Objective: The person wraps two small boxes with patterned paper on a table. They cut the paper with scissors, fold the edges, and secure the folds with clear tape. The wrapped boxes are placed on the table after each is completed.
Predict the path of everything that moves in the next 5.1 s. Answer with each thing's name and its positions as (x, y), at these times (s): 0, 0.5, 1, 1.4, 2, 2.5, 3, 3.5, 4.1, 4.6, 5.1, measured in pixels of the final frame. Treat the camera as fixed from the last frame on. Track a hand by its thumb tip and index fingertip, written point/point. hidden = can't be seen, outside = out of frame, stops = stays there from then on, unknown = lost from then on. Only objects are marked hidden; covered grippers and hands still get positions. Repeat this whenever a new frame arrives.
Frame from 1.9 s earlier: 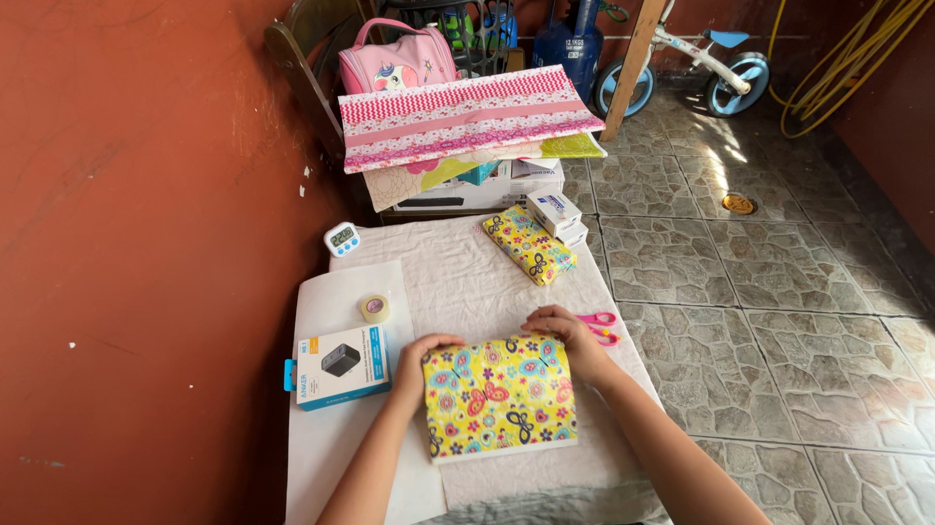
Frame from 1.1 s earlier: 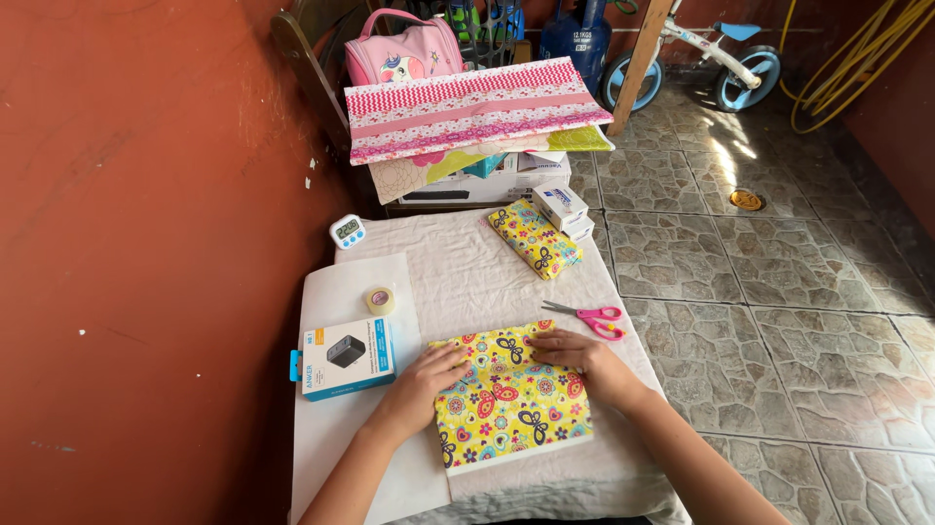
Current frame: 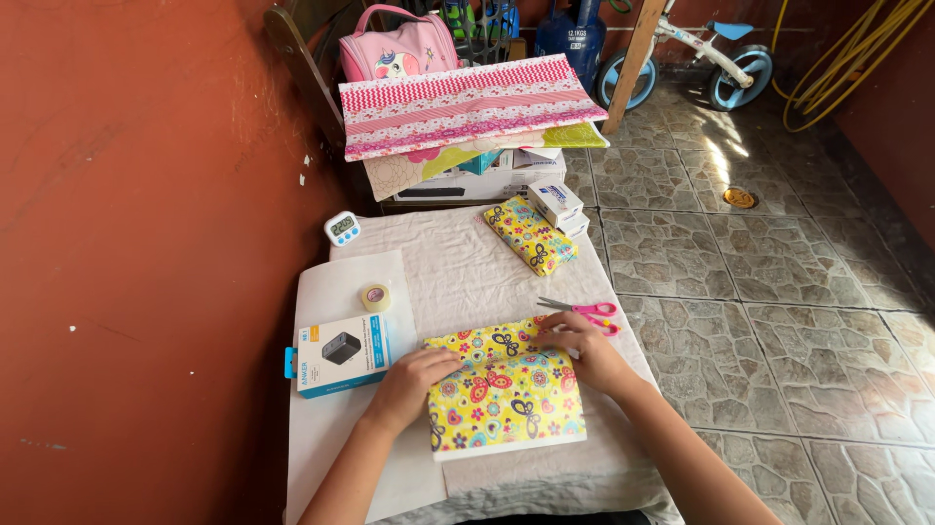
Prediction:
left hand: (441, 374)/(458, 362) (441, 372)/(458, 355) (440, 374)/(466, 360) (448, 376)/(460, 353) (449, 360)/(461, 344) (449, 353)/(455, 330) (409, 340)/(436, 320) (492, 343)/(480, 335) (487, 330)/(475, 331) (486, 331)/(473, 331) (475, 331)/(474, 327)
right hand: (549, 358)/(536, 338) (552, 337)/(549, 320) (542, 357)/(533, 342) (557, 355)/(536, 332) (539, 352)/(524, 333) (530, 336)/(523, 321) (531, 340)/(522, 322) (535, 339)/(524, 323) (533, 341)/(525, 323) (537, 333)/(526, 320) (473, 367)/(479, 325)

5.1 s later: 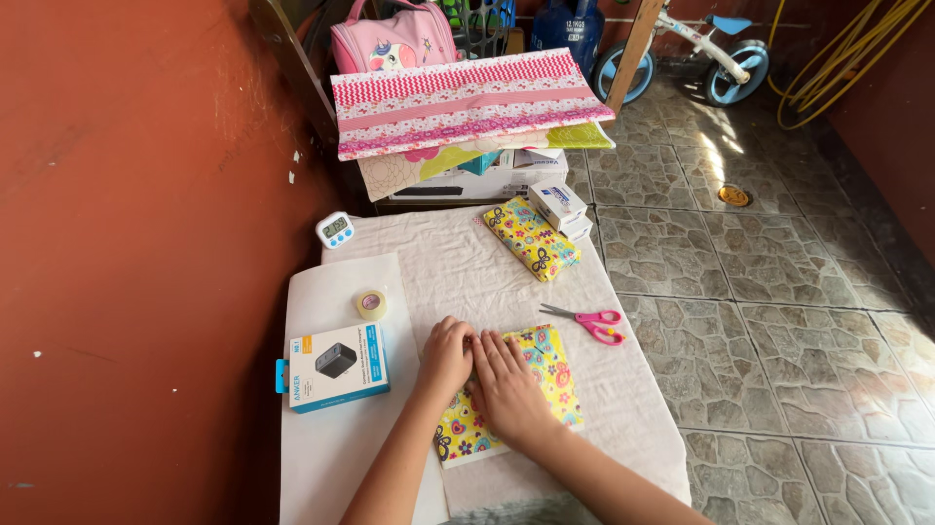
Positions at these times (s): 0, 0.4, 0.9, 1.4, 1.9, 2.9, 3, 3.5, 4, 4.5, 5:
left hand: (473, 342)/(472, 338) (484, 342)/(472, 343) (476, 342)/(467, 341) (508, 376)/(486, 340) (479, 376)/(456, 342) (494, 387)/(496, 360) (497, 390)/(498, 363) (502, 389)/(498, 358) (506, 387)/(495, 350) (509, 402)/(493, 356) (425, 403)/(455, 381)
right hand: (471, 383)/(478, 338) (507, 376)/(523, 331) (480, 387)/(489, 340) (489, 390)/(486, 343) (514, 371)/(535, 329) (579, 361)/(571, 332) (566, 371)/(560, 340) (554, 375)/(556, 341) (543, 379)/(532, 351) stops

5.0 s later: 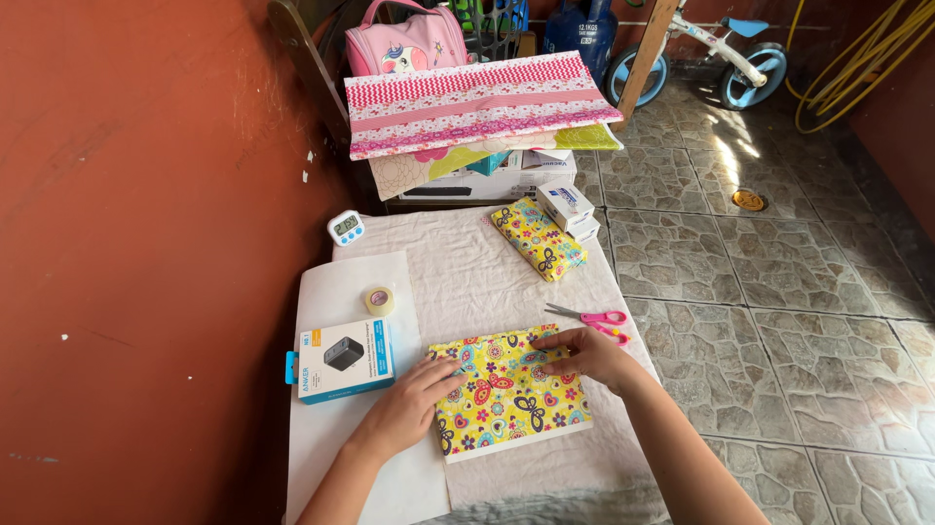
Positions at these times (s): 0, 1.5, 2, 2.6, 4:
yellow butterfly-patterned wrapping paper sheet: (508, 391) (512, 380) (514, 380) (512, 371) (509, 378)
left hand: (431, 398)/(460, 378) (445, 386)/(464, 370) (447, 386)/(461, 370) (444, 376)/(460, 360) (434, 361)/(458, 342)
right hand: (546, 374)/(535, 349) (554, 358)/(543, 340) (560, 344)/(548, 336) (566, 354)/(546, 340) (550, 346)/(550, 329)

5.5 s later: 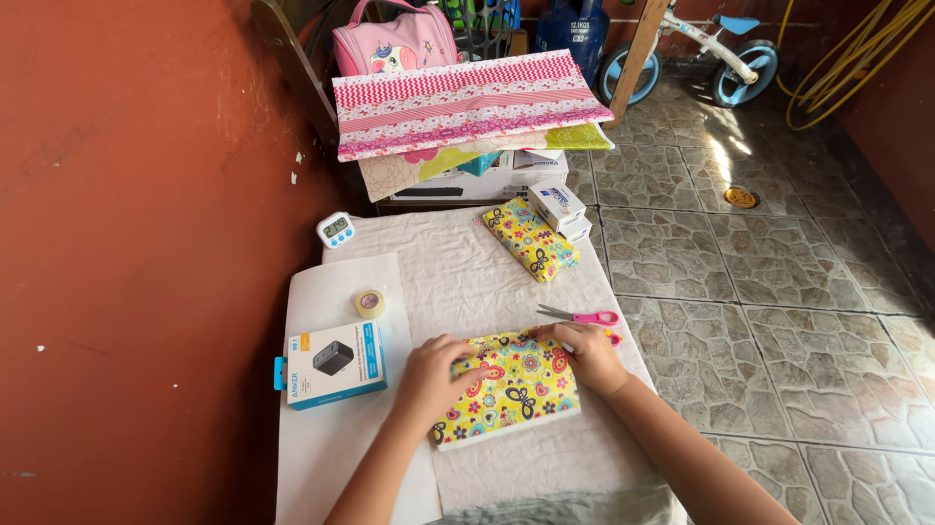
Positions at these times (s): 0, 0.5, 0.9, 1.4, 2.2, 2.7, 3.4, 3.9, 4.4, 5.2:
left hand: (485, 372)/(471, 354) (432, 381)/(453, 363) (428, 385)/(451, 368) (427, 376)/(445, 358) (439, 365)/(450, 353) (493, 361)/(476, 351) (471, 349)/(462, 353) (463, 356)/(449, 355) (515, 395)/(493, 356) (497, 396)/(489, 353)
right hand: (545, 351)/(541, 338) (547, 357)/(542, 341) (552, 365)/(533, 351) (559, 352)/(539, 339) (557, 349)/(540, 344) (559, 350)/(541, 344) (499, 354)/(504, 346) (497, 351)/(509, 346) (501, 348)/(512, 343) (503, 389)/(500, 348)

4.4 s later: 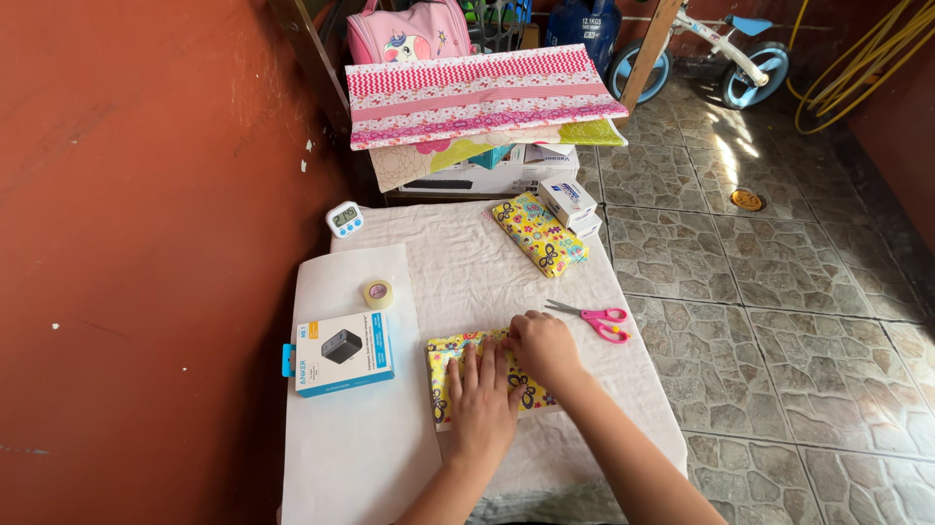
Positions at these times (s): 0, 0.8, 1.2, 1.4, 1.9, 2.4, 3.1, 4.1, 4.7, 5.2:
left hand: (521, 388)/(499, 347) (502, 388)/(495, 345) (514, 388)/(493, 347) (512, 385)/(492, 347) (497, 391)/(456, 350) (498, 382)/(479, 344) (492, 384)/(482, 349) (475, 383)/(455, 348) (446, 387)/(436, 364) (447, 391)/(442, 364)
right hand: (507, 340)/(517, 335) (509, 381)/(507, 340) (563, 363)/(584, 324) (534, 368)/(549, 329) (493, 379)/(500, 334) (496, 379)/(496, 337) (529, 368)/(534, 328) (532, 370)/(543, 330) (568, 368)/(569, 338) (554, 363)/(550, 346)

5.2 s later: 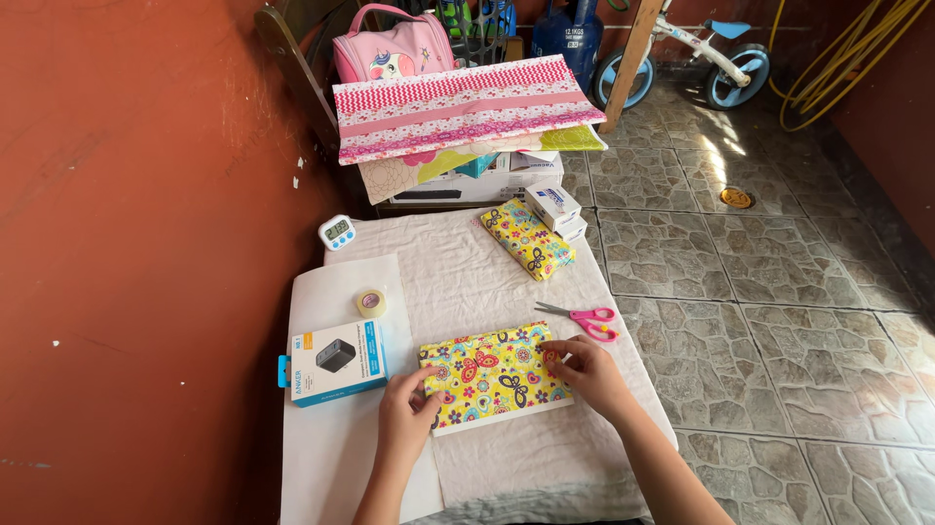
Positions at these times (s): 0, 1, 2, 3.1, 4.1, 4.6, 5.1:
left hand: (443, 396)/(436, 370) (440, 383)/(438, 368) (496, 388)/(489, 360) (492, 378)/(483, 360) (458, 358)/(449, 362) (448, 357)/(440, 364) (446, 360)/(434, 370)
right hand: (548, 365)/(543, 348) (548, 363)/(542, 349) (549, 351)/(544, 342) (516, 365)/(510, 349) (512, 347)/(519, 343) (511, 349)/(519, 342) (520, 347)/(526, 344)

